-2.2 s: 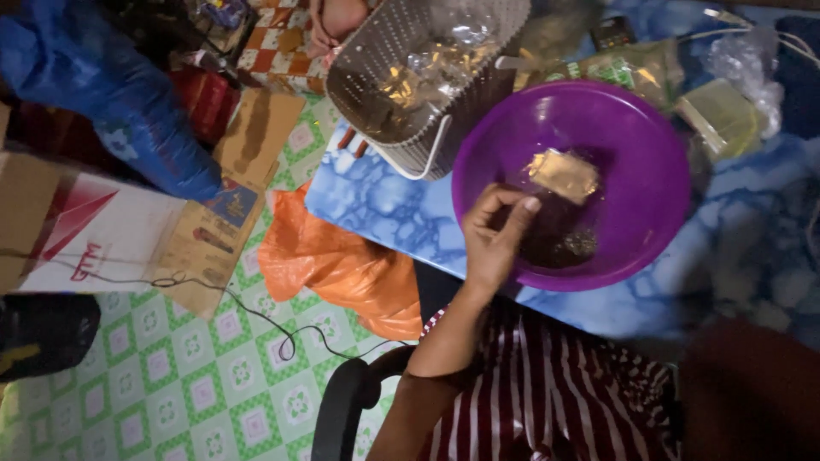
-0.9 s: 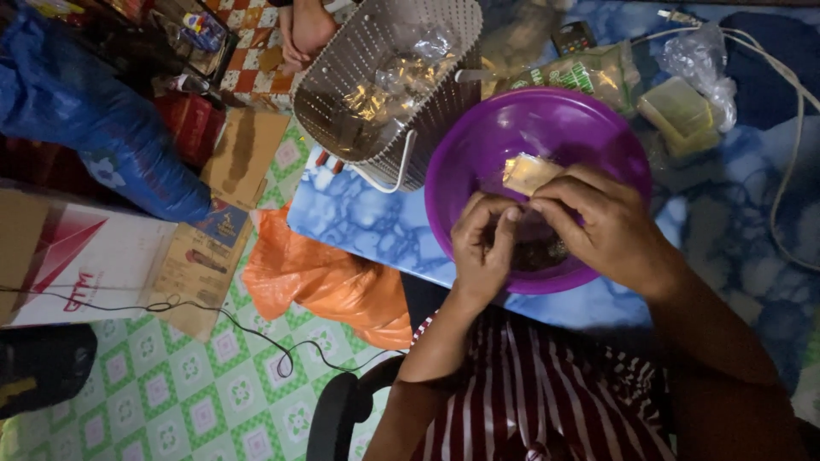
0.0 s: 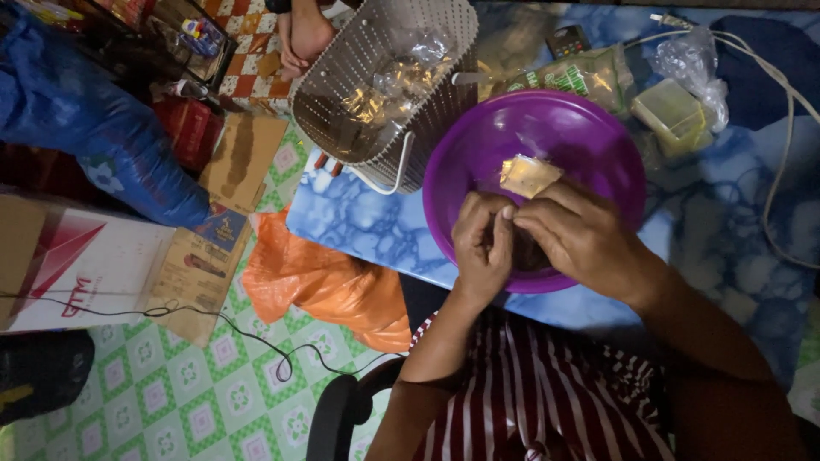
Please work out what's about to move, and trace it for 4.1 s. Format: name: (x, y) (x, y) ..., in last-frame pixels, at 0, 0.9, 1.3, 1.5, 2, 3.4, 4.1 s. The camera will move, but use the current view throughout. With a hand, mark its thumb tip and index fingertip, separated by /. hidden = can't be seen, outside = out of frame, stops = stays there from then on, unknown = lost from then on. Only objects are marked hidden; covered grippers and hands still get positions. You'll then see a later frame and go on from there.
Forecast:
small clear plastic bag: (511, 218) (502, 215) (503, 216) (503, 216) (490, 213) (503, 216) (504, 217)
left hand: (505, 205)/(519, 213) (491, 210)/(492, 188) (503, 210)/(498, 210) (504, 213)/(493, 216) (475, 201)/(479, 202) (501, 209)/(500, 210) (497, 210)/(505, 215)
right hand: (516, 213)/(511, 218) (511, 211)/(504, 211) (510, 224)/(519, 231) (510, 222)/(513, 235) (508, 212)/(500, 202) (512, 209)/(509, 202) (512, 206)/(507, 207)

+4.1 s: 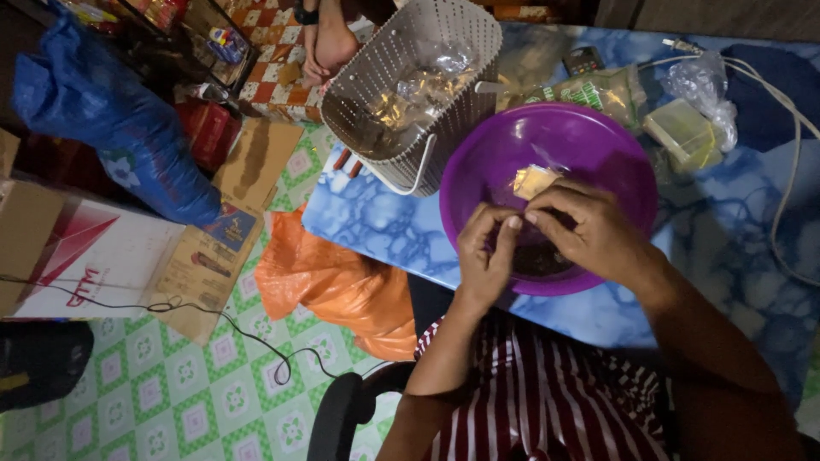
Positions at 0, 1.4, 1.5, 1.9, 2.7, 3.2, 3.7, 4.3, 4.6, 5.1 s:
left hand: (515, 214)/(522, 220) (505, 215)/(518, 220) (498, 213)/(510, 216) (503, 216)/(502, 198) (510, 216)/(505, 227) (514, 218)/(514, 215) (501, 212)/(506, 227) (494, 215)/(499, 200) (500, 213)/(500, 215) (518, 224)/(500, 223)
right hand: (530, 211)/(525, 212) (527, 207)/(524, 212) (524, 211)/(521, 210) (523, 218)/(517, 219) (524, 218)/(519, 225) (524, 221)/(522, 225) (521, 223)/(517, 230) (526, 215)/(523, 220) (526, 215)/(523, 219) (529, 219)/(515, 214)

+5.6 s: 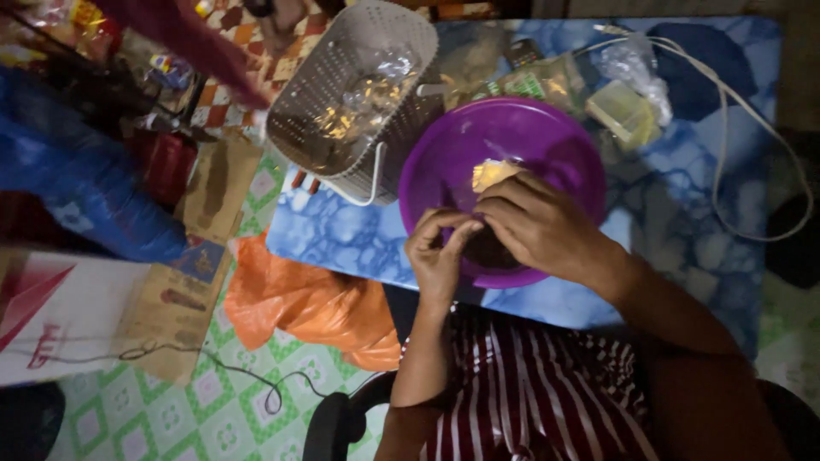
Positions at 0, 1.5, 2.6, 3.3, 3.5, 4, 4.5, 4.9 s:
small clear plastic bag: (470, 215) (498, 217) (502, 219) (466, 206) (460, 204) (462, 197) (459, 201) (459, 205)
left hand: (480, 222)/(470, 220) (513, 221)/(481, 203) (488, 212)/(488, 208) (453, 199)/(457, 202) (445, 195)/(453, 196) (451, 196)/(456, 190) stops
right hand: (481, 215)/(473, 212) (513, 232)/(516, 221) (519, 207)/(515, 210) (472, 216)/(461, 194) (476, 219)/(462, 198) (479, 216)/(464, 193) (464, 222)/(458, 206) (473, 226)/(458, 210)

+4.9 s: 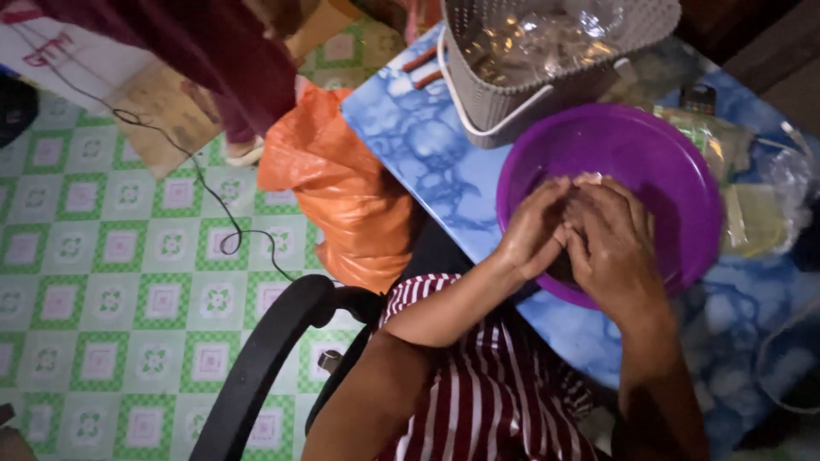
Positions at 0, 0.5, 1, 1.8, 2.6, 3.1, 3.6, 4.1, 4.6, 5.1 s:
small clear plastic bag: (569, 201) (588, 200) (577, 202) (565, 188) (571, 190) stops
left hand: (569, 182)/(573, 184) (578, 187)/(586, 186) (581, 185)/(592, 185) (567, 174)/(560, 185) (568, 177)/(571, 180) stops
right hand: (569, 228)/(570, 205) (587, 229)/(595, 189) (581, 237)/(579, 205) (588, 250)/(589, 249) (563, 272)/(573, 279) (563, 267)/(578, 281) (565, 269)/(576, 282) (565, 265)/(566, 276) (565, 265)/(559, 266) (597, 257)/(589, 246)

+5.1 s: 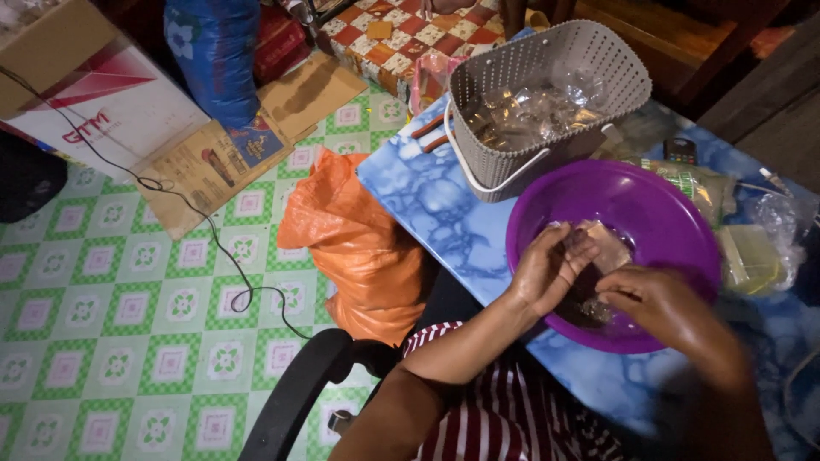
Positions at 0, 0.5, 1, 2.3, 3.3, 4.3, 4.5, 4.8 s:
left hand: (569, 226)/(572, 230) (572, 227)/(579, 229) (576, 231)/(588, 228) (583, 238)/(587, 242) (589, 242)/(602, 247) (578, 235)/(588, 235) (571, 231)/(585, 229) (570, 231)/(577, 231)
right hand: (604, 300)/(595, 289) (606, 285)/(597, 274) (595, 264)/(581, 254) (616, 250)/(614, 257) (617, 250)/(616, 243) (645, 258)/(644, 249) (621, 289)/(623, 292) (571, 305)/(579, 302)

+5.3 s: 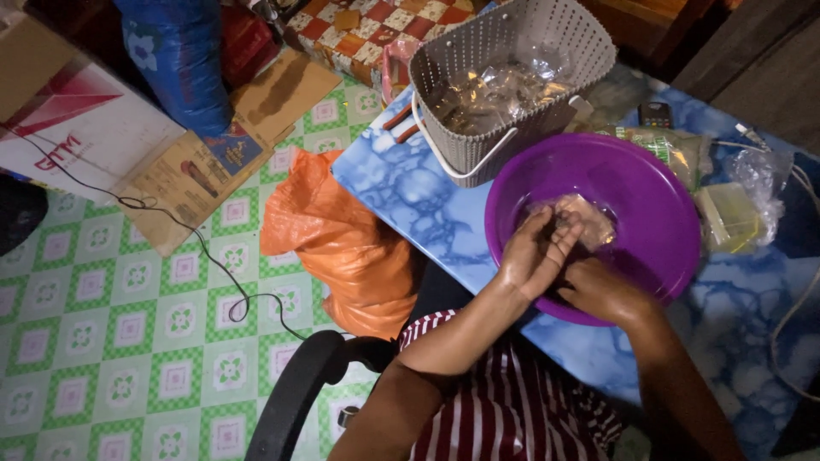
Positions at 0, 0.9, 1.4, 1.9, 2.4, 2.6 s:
small clear plastic bag: (555, 220) (549, 219) (552, 221) (566, 227) stops
right hand: (552, 291)/(571, 299) (580, 276)/(577, 268) (618, 239)/(612, 226) (601, 221)/(595, 213) stops

